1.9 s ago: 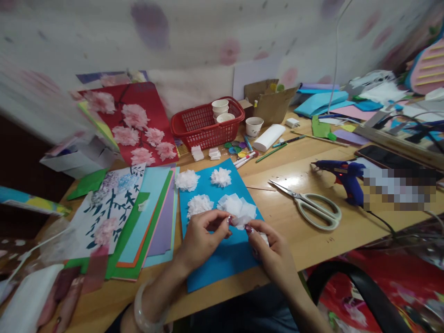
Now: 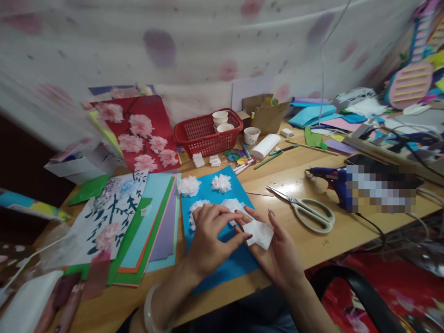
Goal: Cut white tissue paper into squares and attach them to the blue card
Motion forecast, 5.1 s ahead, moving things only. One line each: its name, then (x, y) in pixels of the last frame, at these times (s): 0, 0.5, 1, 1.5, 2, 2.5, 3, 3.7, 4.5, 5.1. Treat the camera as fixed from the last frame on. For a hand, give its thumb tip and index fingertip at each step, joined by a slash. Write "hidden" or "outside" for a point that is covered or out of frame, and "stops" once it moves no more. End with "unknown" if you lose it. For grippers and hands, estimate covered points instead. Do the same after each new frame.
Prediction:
small stack of white tissue squares: (259, 234) (254, 233) (264, 237) (260, 233) (261, 250) (255, 250) (257, 246) (255, 251) (260, 245) (268, 250)
white tissue square: hidden (235, 216) (240, 225) (236, 216) (232, 239) (234, 242) (239, 238) (235, 241) (235, 234) (249, 223)
left hand: (245, 231)/(241, 221) (226, 215)/(225, 220) (239, 227)/(232, 220) (236, 222)/(225, 225) (242, 256)/(227, 248) (243, 260)/(228, 251) (245, 252)/(232, 246) (239, 232)/(231, 248) (232, 229)/(228, 243) (218, 212)/(217, 221)
right hand: (267, 209)/(249, 209) (250, 218)/(247, 211) (246, 224)/(247, 231) (242, 222)/(243, 229) (242, 245)/(242, 248) (240, 245)/(238, 256) (242, 239)/(242, 252) (241, 246)/(237, 255) (245, 237)/(246, 248) (257, 229)/(257, 235)

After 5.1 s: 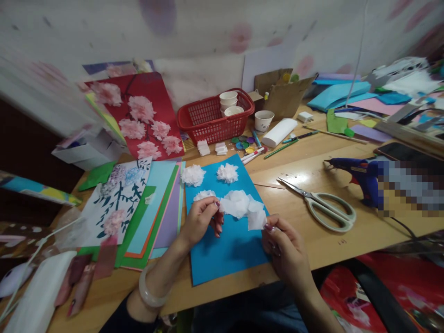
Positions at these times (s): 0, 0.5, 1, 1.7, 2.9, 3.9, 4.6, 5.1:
small stack of white tissue squares: (276, 248) (272, 238) (273, 239) (274, 238) (271, 241) (269, 243) (275, 243) (270, 243)
white tissue square: (256, 218) (249, 221) (241, 218) (250, 219) (244, 223) (248, 231) (250, 227) (251, 232)
left hand: (223, 206)/(221, 214) (250, 229)/(249, 218) (232, 201)/(229, 209) (252, 233)/(252, 212) (247, 226)/(233, 214) (256, 245)/(247, 228) (247, 231)/(249, 230) (250, 238)/(244, 240)
right hand: (266, 225)/(264, 231) (252, 227)/(248, 231) (250, 229)/(255, 243) (255, 226)/(253, 235) (255, 229)/(255, 237) (254, 232)/(252, 243) (258, 231)/(250, 236) (251, 232)/(253, 241)

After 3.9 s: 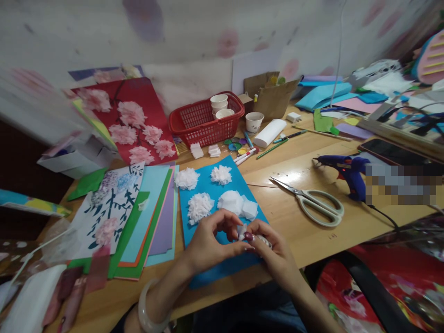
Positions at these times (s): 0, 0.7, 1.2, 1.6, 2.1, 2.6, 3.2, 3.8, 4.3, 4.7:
white tissue square: (242, 231) (244, 228) (245, 232) (244, 225) (244, 223) (244, 223) (245, 225) (244, 225) (232, 217) (234, 218)
left hand: (251, 245)/(241, 228) (241, 232)/(243, 230) (244, 238)/(238, 241) (244, 234)/(241, 225) (240, 226)/(245, 224) (238, 224)/(243, 222) (239, 227)/(245, 226) (240, 226)/(241, 225) (219, 203)/(217, 206) (220, 204)/(221, 208)
right hand: (247, 232)/(247, 243) (251, 230)/(244, 237) (245, 232)/(247, 241) (248, 228)/(246, 236) (247, 228)/(242, 230) (246, 230)/(238, 230) (248, 228)/(241, 232) (244, 229)/(241, 234) (242, 229)/(242, 236) (240, 227)/(239, 235)

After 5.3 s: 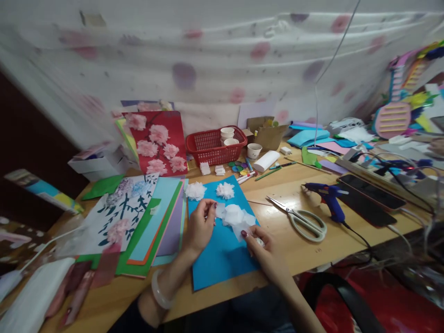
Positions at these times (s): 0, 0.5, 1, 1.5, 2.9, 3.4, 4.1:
small stack of white tissue squares: (259, 242) (257, 237) (255, 232) (255, 235) (260, 237) (251, 247) (260, 248)
white tissue square: hidden hidden hidden hidden (242, 223) (236, 234) (237, 233)
left hand: (215, 205)/(217, 207) (225, 202)/(231, 200) (249, 235)/(247, 230) (243, 228)/(247, 222) (233, 215)/(228, 224) (234, 227)/(224, 235) (237, 235)/(225, 236)
right hand: (244, 230)/(249, 244) (257, 201)/(257, 209) (278, 208)/(249, 207) (266, 211)/(247, 206) (251, 223)/(250, 224) (245, 228)/(242, 240) (241, 235)/(240, 244)

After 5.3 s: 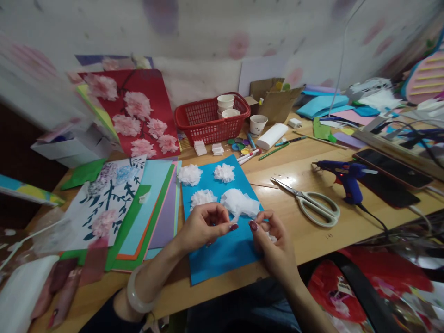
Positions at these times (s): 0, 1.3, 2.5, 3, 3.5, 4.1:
white tissue square: (243, 216) (239, 226) (237, 218) (238, 209) (253, 210) (240, 217)
left hand: (239, 225)/(224, 224) (243, 239)/(230, 231) (228, 213)/(227, 213) (216, 201)/(213, 202) (224, 202)/(220, 188) (233, 213)/(235, 218)
right hand: (251, 220)/(254, 227) (243, 231)/(239, 242) (246, 226)/(241, 234) (256, 221)/(251, 227) (263, 217)/(255, 221) (246, 225)/(241, 231)

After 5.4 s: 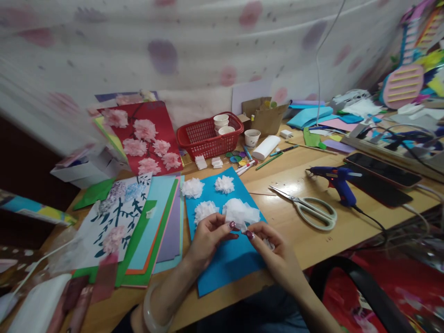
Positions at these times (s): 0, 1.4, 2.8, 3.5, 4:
white tissue square: (241, 225) (232, 220) (241, 230) (245, 227) (241, 225)
left hand: (238, 226)/(230, 226) (225, 213)/(219, 218) (247, 240)/(233, 234) (244, 239)/(244, 227) (239, 231)/(231, 233)
right hand: (249, 232)/(246, 237) (243, 231)/(239, 239) (247, 233)/(242, 241) (253, 224)/(243, 237) (249, 228)/(241, 237)

